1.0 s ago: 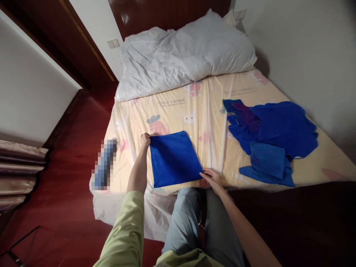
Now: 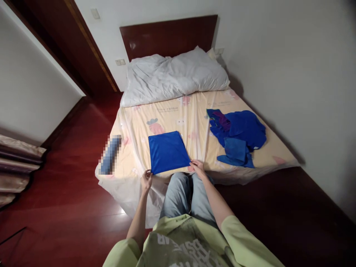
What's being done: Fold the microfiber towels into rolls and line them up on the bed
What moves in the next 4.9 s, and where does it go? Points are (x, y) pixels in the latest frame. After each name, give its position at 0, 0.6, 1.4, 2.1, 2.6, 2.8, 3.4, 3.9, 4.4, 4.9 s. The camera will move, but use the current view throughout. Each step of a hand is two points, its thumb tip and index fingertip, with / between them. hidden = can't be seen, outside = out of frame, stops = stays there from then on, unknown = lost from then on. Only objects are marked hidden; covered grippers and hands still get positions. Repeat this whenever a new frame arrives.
left hand: (152, 173)/(151, 169) (151, 173)/(152, 171) (156, 169)/(155, 161) (156, 170)/(155, 161) (156, 170)/(155, 161) (156, 170)/(156, 161) (157, 170)/(156, 162) (156, 171)/(154, 163) (158, 204)/(160, 196) (153, 178)/(152, 171)
right hand: (189, 162)/(191, 161) (189, 163)/(191, 163) (187, 156)/(188, 159) (179, 138)/(181, 138) (177, 138)/(181, 140) (179, 138)/(182, 139) (171, 138)/(172, 133) (185, 171)/(183, 162) (194, 175)/(190, 168) (192, 171)/(189, 166)

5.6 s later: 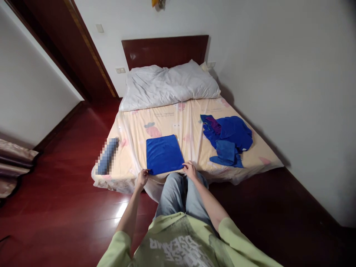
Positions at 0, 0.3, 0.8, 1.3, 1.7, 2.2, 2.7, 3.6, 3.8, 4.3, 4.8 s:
left hand: (148, 174)/(150, 170) (148, 170)/(150, 169) (149, 162)/(148, 163) unknown
right hand: (185, 166)/(181, 164) (184, 162)/(182, 161) (180, 158)/(181, 159) (182, 156)/(183, 160) (183, 156)/(183, 160) (182, 156)/(182, 159) (182, 159)/(182, 155) (185, 170)/(178, 164) (186, 168)/(180, 162) (184, 163)/(184, 163) (183, 159)/(185, 164)

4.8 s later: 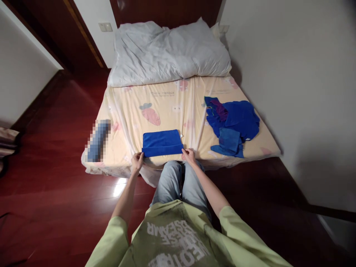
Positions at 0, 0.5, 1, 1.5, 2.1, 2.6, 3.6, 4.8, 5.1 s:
royal blue microfiber towel: (162, 144) (163, 144) (162, 143) (162, 145) (162, 145) (161, 144) (160, 146) (159, 145) (133, 141)
left hand: (143, 153)/(143, 154) (143, 155)/(143, 152) (147, 156)/(151, 149) (144, 157)/(147, 150) (144, 150)/(143, 148) (148, 155)/(150, 147) (143, 149)/(142, 147) (146, 154)/(148, 150) (126, 158)/(127, 153)
right hand: (182, 149)/(184, 153) (183, 150)/(183, 148) (181, 152)/(174, 146) (181, 151)/(179, 147) (179, 145)/(181, 146) (178, 150)/(172, 143) (177, 144)/(178, 143) (179, 143)/(175, 142) (152, 128)/(149, 129)

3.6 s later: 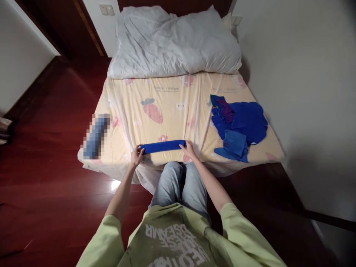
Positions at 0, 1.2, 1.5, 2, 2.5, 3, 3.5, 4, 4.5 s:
royal blue microfiber towel: (162, 146) (152, 145) (117, 140) (80, 137) (88, 129) (102, 150) stops
steel blue microfiber towel: (234, 145) (234, 145) (234, 145) (234, 145) (234, 145) (234, 145) (233, 141) (201, 162) (167, 182)
left hand: (144, 148)/(142, 145) (146, 153)/(149, 149) (125, 156)/(126, 152) (107, 160)/(104, 155) (112, 157)/(109, 150) (140, 191)/(142, 181) (144, 202)/(146, 199) (180, 188)/(177, 177) (175, 202)/(170, 188)
right hand: (180, 145)/(180, 143) (181, 144)/(177, 142) (154, 126)/(150, 127) (110, 121)/(110, 124) (127, 139)/(119, 134) (220, 180)/(222, 176) (236, 154)/(238, 148) (202, 168)/(197, 160) (173, 193)/(167, 188)

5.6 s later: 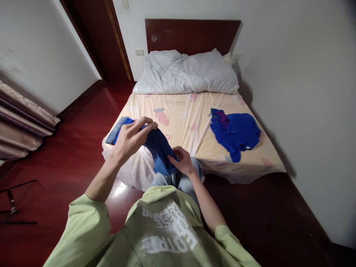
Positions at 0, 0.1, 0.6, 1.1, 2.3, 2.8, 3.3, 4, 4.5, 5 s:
steel blue microfiber towel: (160, 149) (155, 144) (140, 145) (144, 145) (172, 138) (170, 148) (171, 132) (168, 134) (169, 138) (169, 138)
left hand: (148, 129)/(157, 127) (144, 126)/(152, 125) (112, 100)/(122, 99) (89, 102)/(99, 101) (108, 120)/(111, 120) (100, 133)/(104, 133) (117, 108)/(118, 110) (130, 141)/(133, 142) (131, 147)/(134, 148) (143, 148)/(145, 147)
right hand: (168, 156)/(170, 154) (170, 161)/(173, 161) (165, 192)/(166, 187) (191, 167)/(193, 166) (241, 134)/(239, 135) (243, 141)/(246, 144) (223, 113)/(226, 116) (200, 139)/(201, 141) unknown

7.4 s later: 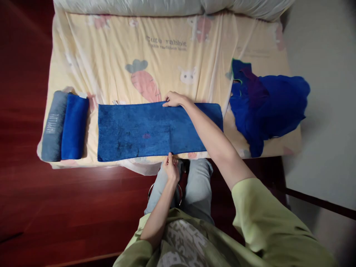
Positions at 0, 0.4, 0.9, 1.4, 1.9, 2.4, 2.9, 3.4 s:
steel blue microfiber towel: (160, 131) (165, 132) (153, 177) hidden hidden (203, 222) (185, 118) (166, 133)
left hand: (171, 152)/(171, 163) (164, 165)/(165, 175) (40, 227)/(74, 209) unknown
right hand: (162, 108)/(163, 103) (163, 95)/(168, 90) (241, 69)/(238, 63) unknown

